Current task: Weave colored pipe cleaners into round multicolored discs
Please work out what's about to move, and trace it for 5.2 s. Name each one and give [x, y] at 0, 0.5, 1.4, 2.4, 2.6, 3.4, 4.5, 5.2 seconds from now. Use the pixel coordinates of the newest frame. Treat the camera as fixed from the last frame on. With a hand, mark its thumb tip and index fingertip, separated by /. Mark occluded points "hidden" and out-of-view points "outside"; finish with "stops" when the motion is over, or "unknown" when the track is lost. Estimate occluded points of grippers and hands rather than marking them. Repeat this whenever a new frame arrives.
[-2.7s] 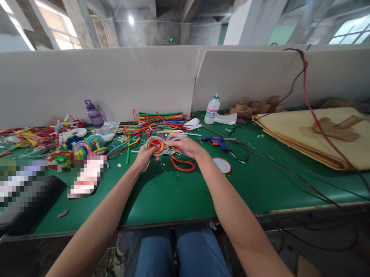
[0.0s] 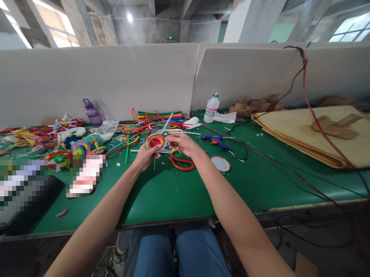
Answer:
multicolored woven pipe cleaner disc: [156, 142] [149, 140] [160, 147] [163, 172] [163, 171] [166, 171] [165, 170] [160, 152]
left hand: [163, 145]/[160, 145] [158, 141]/[155, 140] [169, 153]/[166, 151] [166, 161]/[164, 160] [167, 159]/[165, 158] [166, 161]/[163, 161] [168, 156]/[170, 156] [156, 143]/[157, 144]
right hand: [164, 139]/[165, 140] [163, 136]/[162, 138] [165, 145]/[168, 145] [166, 164]/[167, 162] [166, 162]/[167, 161] [167, 158]/[166, 158] [164, 152]/[165, 154] [175, 138]/[176, 144]

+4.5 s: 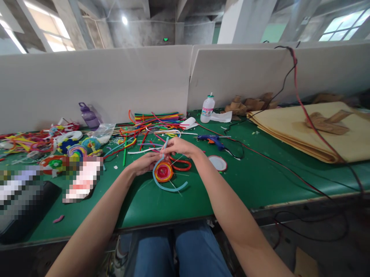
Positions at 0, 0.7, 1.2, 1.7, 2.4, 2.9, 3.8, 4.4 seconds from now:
multicolored woven pipe cleaner disc: [163, 172] [157, 153] [154, 148] [158, 155] [163, 162] stops
left hand: [165, 157]/[168, 157] [153, 145]/[155, 145] [148, 141]/[150, 138] [154, 146]/[157, 145] [159, 154]/[157, 155] [158, 151]/[158, 151] [161, 155]/[158, 156] [158, 153]/[158, 153]
right hand: [161, 153]/[162, 155] [172, 139]/[173, 145] [168, 142]/[169, 144] [163, 144]/[165, 145] [162, 153]/[166, 153] [161, 152]/[164, 150] [159, 156]/[162, 155] [162, 155]/[164, 154]

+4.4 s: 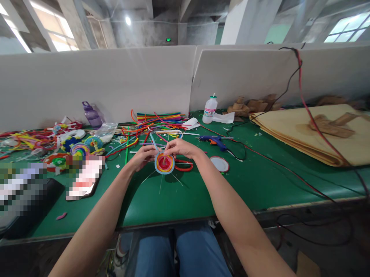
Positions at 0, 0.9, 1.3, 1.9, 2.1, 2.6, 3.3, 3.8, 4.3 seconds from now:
multicolored woven pipe cleaner disc: [164, 163] [167, 168] [166, 163] [168, 163] [166, 162] [152, 140] stops
left hand: [160, 153]/[159, 153] [164, 158]/[161, 159] [162, 154]/[159, 155] [163, 155]/[161, 157] [162, 154]/[159, 156] [148, 140]/[147, 141] [157, 147]/[155, 147] [149, 136]/[152, 137] [150, 138]/[145, 134]
right hand: [164, 154]/[166, 154] [162, 151]/[163, 152] [165, 148]/[171, 148] [163, 149]/[164, 148] [167, 147]/[162, 138] [161, 135]/[162, 139] [155, 138]/[157, 143] [159, 139]/[161, 141] [161, 140]/[165, 142]

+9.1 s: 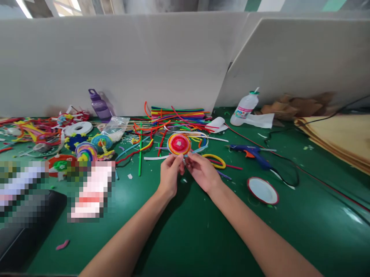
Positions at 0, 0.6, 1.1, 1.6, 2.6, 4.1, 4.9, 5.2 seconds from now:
right hand: [187, 152]/[191, 156] [189, 156]/[193, 157] [185, 157]/[187, 160] [183, 156]/[179, 160] [192, 151]/[194, 160] [189, 159]/[184, 161] stops

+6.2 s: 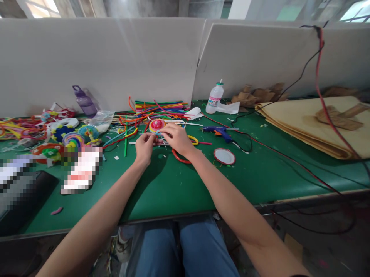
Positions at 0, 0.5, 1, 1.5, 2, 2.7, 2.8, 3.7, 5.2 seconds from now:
left hand: [156, 134]/[156, 136] [152, 133]/[153, 135] [152, 132]/[151, 134] [153, 130]/[151, 133] [158, 133]/[157, 137] [156, 133]/[156, 136] [157, 133]/[155, 137] [158, 132]/[153, 138] [162, 138]/[160, 142]
right hand: [163, 132]/[158, 133] [164, 128]/[162, 132] [160, 133]/[160, 139] [167, 128]/[166, 131] [162, 129]/[162, 131] [163, 129]/[165, 131] [163, 129]/[165, 131] [163, 129]/[164, 129] [165, 128]/[167, 128]

